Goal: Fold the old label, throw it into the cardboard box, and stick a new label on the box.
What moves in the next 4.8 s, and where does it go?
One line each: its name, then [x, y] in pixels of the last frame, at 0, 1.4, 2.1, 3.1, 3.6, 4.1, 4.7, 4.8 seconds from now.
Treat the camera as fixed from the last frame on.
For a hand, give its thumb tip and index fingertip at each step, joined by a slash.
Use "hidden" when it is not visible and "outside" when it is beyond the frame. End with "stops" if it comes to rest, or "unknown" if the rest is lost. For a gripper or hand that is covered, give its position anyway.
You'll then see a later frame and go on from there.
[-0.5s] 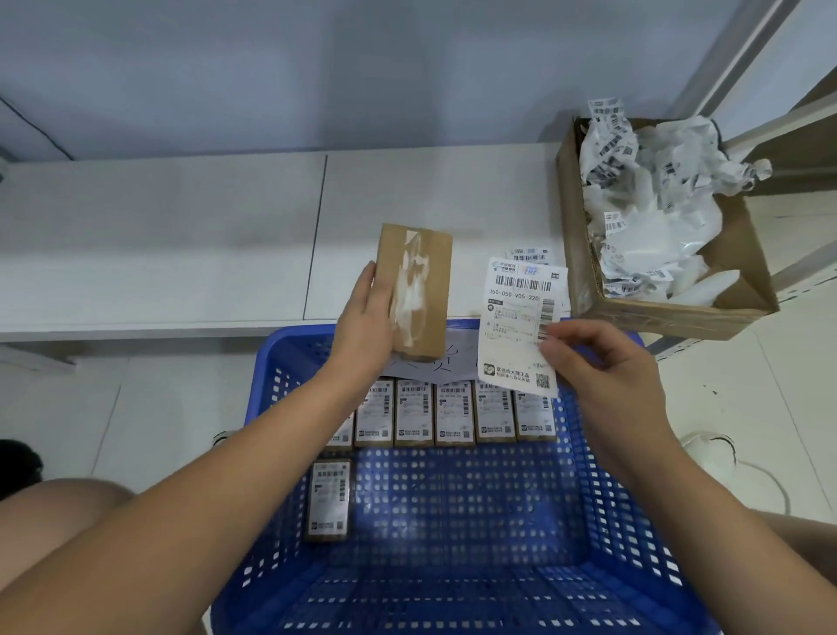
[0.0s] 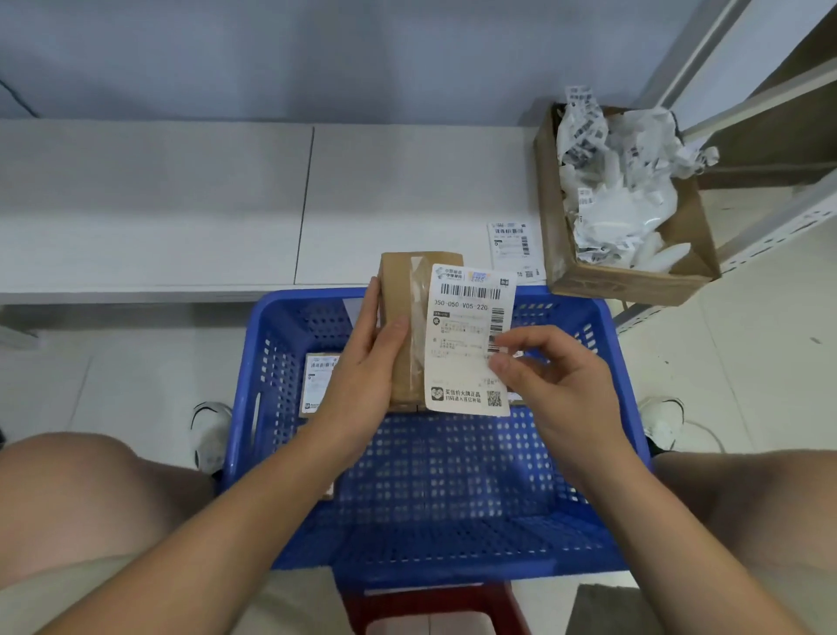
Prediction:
small brown cardboard box: [416, 330] [457, 329] [455, 328] [477, 352] [478, 364] [481, 384] [470, 360] [468, 361]
white printed shipping label: [468, 340] [469, 328] [468, 328] [484, 352] [483, 366] [487, 384] [472, 361] [471, 361]
left hand: [397, 311]/[371, 268] [431, 317]/[427, 271] [433, 321]/[420, 270] [458, 336]/[447, 277] [459, 349]/[459, 294] [471, 367]/[472, 310] [449, 343]/[450, 291] [447, 341]/[448, 292]
right hand: [495, 361]/[498, 347] [494, 346]/[498, 331] [493, 346]/[496, 333] [463, 341]/[510, 279] [509, 310]/[511, 296] [504, 306]/[510, 331] [526, 298]/[522, 322] [530, 299]/[518, 319]

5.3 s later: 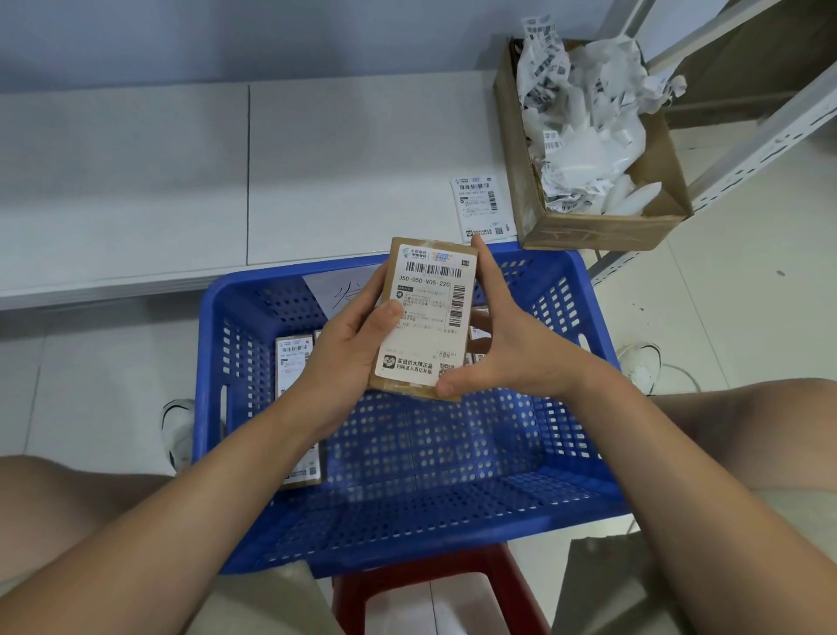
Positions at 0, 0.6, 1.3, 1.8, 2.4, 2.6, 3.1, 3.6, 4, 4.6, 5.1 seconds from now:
small brown cardboard box: [425, 318] [431, 323] [427, 320] [416, 303] [446, 342] [438, 337] [418, 305] [401, 387] [350, 411] [345, 422] [338, 426]
white printed shipping label: [426, 316] [433, 321] [429, 319] [420, 299] [448, 342] [441, 337] [428, 306] [404, 387] [353, 410] [346, 422] [339, 426]
left hand: [395, 303]/[394, 259] [432, 336]/[406, 258] [446, 380]/[398, 254] [442, 361]/[391, 241] [455, 375]/[413, 261] [427, 328]/[403, 257] [408, 312]/[400, 271] [367, 268]/[373, 241] stops
right hand: [436, 390]/[472, 241] [451, 317]/[463, 239] [442, 315]/[460, 242] [427, 369]/[455, 232] [447, 298]/[477, 289] [473, 267]/[463, 272] [394, 356]/[432, 294] [385, 428]/[426, 369] [334, 451]/[378, 394] [324, 457]/[372, 418] [351, 440]/[354, 420]

